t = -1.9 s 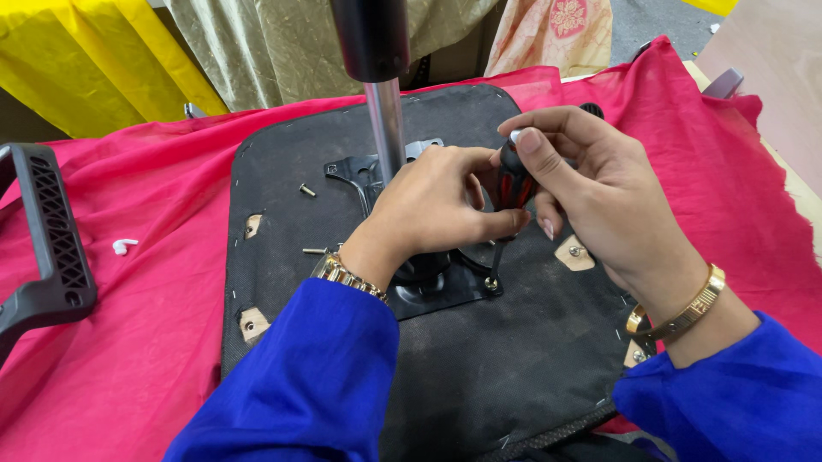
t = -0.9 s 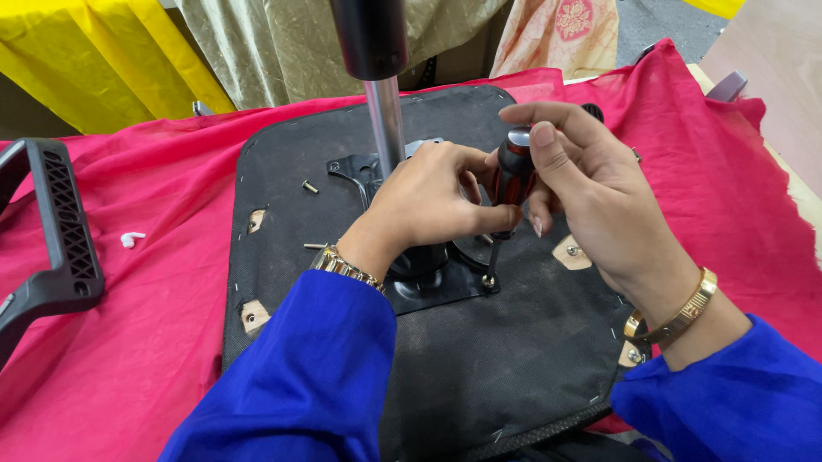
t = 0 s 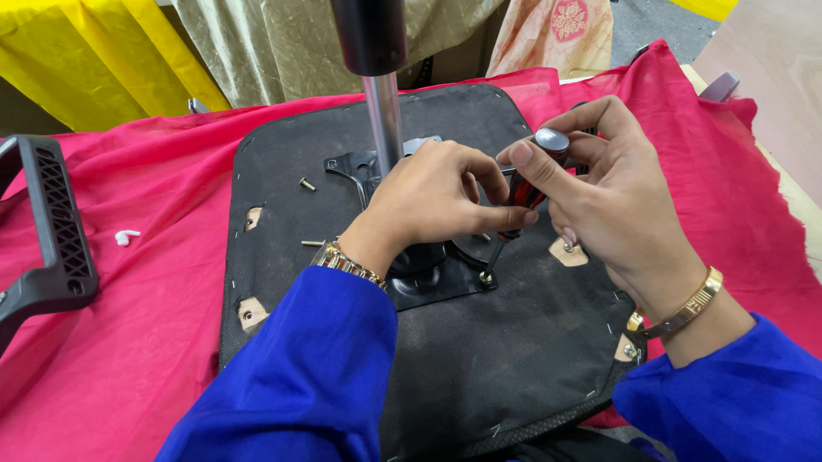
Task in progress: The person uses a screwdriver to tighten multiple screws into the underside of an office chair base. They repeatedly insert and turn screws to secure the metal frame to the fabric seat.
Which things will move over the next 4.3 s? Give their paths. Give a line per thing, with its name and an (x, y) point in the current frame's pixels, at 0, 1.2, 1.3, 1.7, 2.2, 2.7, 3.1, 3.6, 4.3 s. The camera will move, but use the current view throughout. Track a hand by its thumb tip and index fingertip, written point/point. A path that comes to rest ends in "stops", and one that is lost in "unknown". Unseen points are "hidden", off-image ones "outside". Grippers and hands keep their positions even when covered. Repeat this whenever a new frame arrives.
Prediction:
red and black screwdriver: (525, 191) (513, 190) (510, 186) (500, 189) (512, 193) (512, 191) (504, 193) (505, 190) (496, 189)
left hand: (527, 225)/(495, 207) (528, 224)/(495, 201) (523, 222)/(489, 201) (535, 222)/(488, 205) (532, 230)/(498, 205) (526, 230)/(492, 209) (532, 228)/(493, 209) (532, 224)/(484, 211) (524, 226)/(480, 214)
right hand: (527, 144)/(547, 127) (518, 146)/(519, 124) (529, 144)/(516, 122) (520, 148)/(520, 113) (519, 145)/(522, 116) (527, 137)/(531, 124) (512, 142)/(512, 123) (511, 131)/(488, 125) (505, 138)/(505, 128)

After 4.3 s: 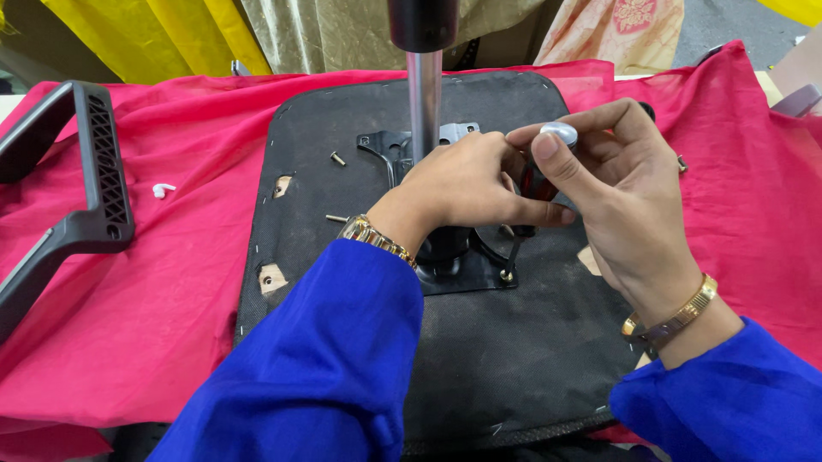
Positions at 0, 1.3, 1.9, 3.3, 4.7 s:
red and black screwdriver: (536, 189) (543, 206) (562, 185) (553, 195) (543, 190)
short metal screw: (506, 275) (490, 282) (529, 276) (509, 272) (522, 276)
left hand: (561, 231)/(513, 212) (548, 243)/(514, 228) (578, 210)/(533, 199) (561, 230)/(534, 203) (569, 226)/(516, 203)
right hand: (556, 135)/(556, 124) (574, 145)/(560, 129) (570, 136)/(582, 107) (588, 132)/(554, 129) (581, 134)/(558, 116)

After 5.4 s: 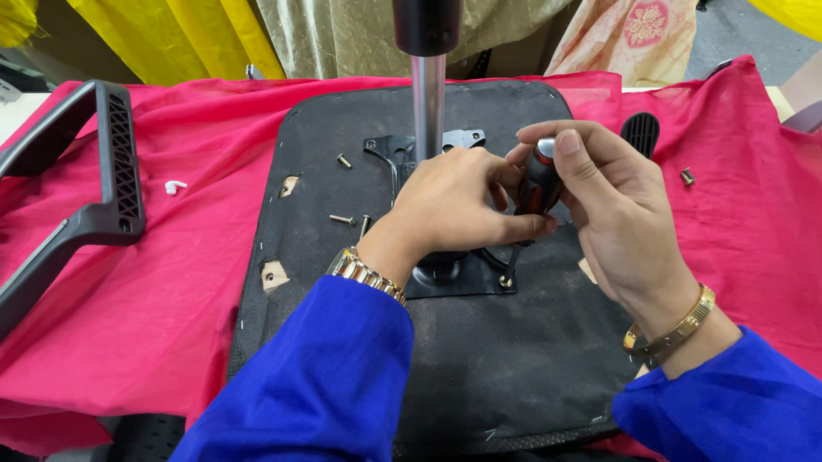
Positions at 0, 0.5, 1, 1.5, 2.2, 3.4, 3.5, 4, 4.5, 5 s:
red and black screwdriver: (534, 199) (538, 197) (549, 195) (551, 204) (539, 208) (543, 213) (544, 211) (543, 201) (550, 200) (542, 200)
short metal screw: (505, 281) (506, 283) (517, 282) (523, 281) (512, 280) (479, 278) (484, 277) (519, 274) (521, 281) (519, 272)
right hand: (570, 139)/(535, 133) (577, 143)/(538, 127) (593, 138)/(550, 122) (594, 143)/(556, 134) (586, 152)/(545, 140) (587, 177)/(553, 148) (583, 173)/(551, 149) (564, 177)/(547, 133) (553, 183)/(546, 129) (534, 184)/(540, 136)

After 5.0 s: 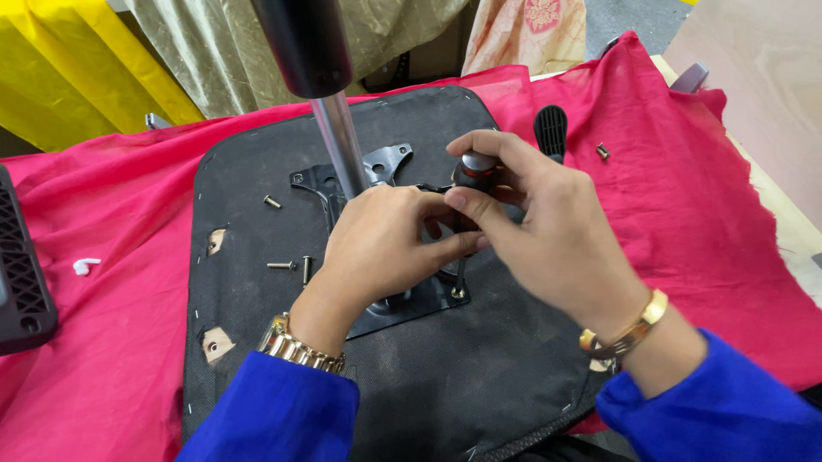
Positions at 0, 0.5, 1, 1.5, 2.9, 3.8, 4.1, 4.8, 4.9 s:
red and black screwdriver: (469, 212) (468, 219) (479, 221) (477, 228) (488, 232) hidden hidden (375, 315) (371, 312)
short metal screw: hidden hidden hidden hidden (453, 245) (485, 248) (458, 304) (338, 312) (337, 311)
left hand: (484, 244)/(460, 237) (478, 249)/(455, 240) (498, 261)/(460, 247) (478, 259)/(443, 251) (285, 259)/(291, 251) (253, 301)/(267, 298) (281, 303)/(293, 304) (296, 324)/(305, 318) (298, 325)/(307, 318)
right hand: (457, 200)/(454, 151) (463, 208)/(477, 155) (478, 216)/(461, 169) (458, 215)/(472, 174) (483, 241)/(467, 225) (476, 255)/(479, 245) (460, 307)/(472, 297) (340, 310)/(349, 296) (340, 308)/(347, 295)

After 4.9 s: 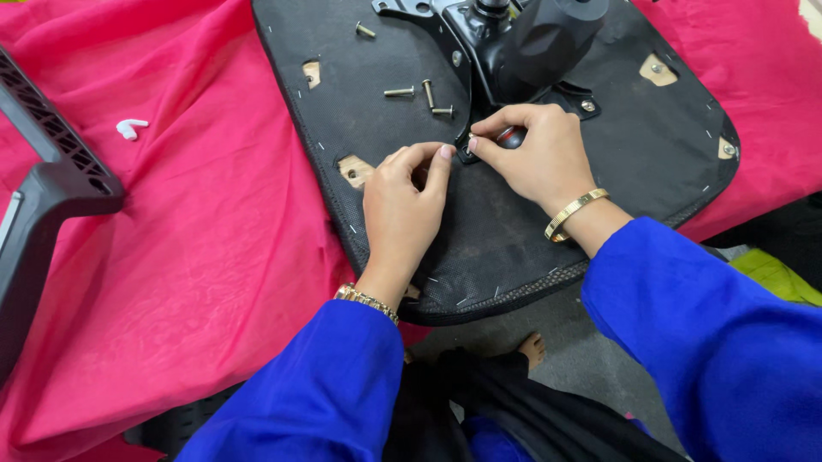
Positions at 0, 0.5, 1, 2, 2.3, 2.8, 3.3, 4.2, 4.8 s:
red and black screwdriver: (510, 137) (503, 143) (516, 135) (547, 117) (536, 120) (592, 84) (600, 55) (530, 26) (523, 23)
short metal screw: (470, 142) (472, 150) (473, 156) hidden hidden (469, 157) (482, 154) (480, 151) (483, 145)
left hand: (448, 150)/(445, 149) (451, 149)/(451, 151) (480, 169)/(472, 145) (484, 167)/(488, 153) (475, 162)/(493, 144) (480, 170)/(466, 152) (479, 170)/(469, 150) (477, 163)/(463, 152) (485, 161)/(469, 140)
right hand: (474, 139)/(478, 126) (471, 152)/(487, 150) (472, 152)/(487, 153) (515, 130)/(534, 114) (517, 138)/(541, 95) (626, 24)/outside outside (483, 6)/outside outside

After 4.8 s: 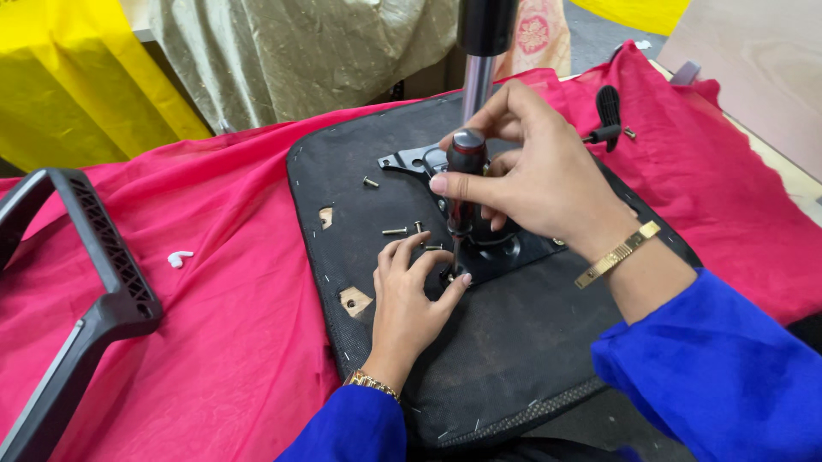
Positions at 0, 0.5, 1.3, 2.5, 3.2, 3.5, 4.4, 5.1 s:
red and black screwdriver: (464, 195) (461, 193) (481, 170) (471, 193) (459, 195) (459, 193) (464, 196) (474, 204)
short metal screw: (453, 276) (467, 267) (467, 269) (442, 274) (448, 276) (454, 266) (457, 269) (471, 260)
left hand: (465, 283)/(450, 265) (461, 285)/(454, 270) (461, 283)/(445, 276) (454, 284)/(446, 273) (482, 228)/(449, 183) (483, 212)/(460, 181) (492, 212)/(468, 179) (497, 225)/(465, 182)
right hand: (441, 179)/(477, 127) (441, 189)/(453, 134) (498, 170)/(469, 118) (473, 185)/(476, 137) (459, 166)/(446, 143) (467, 171)/(446, 143) (463, 176)/(469, 147) (486, 184)/(449, 164)

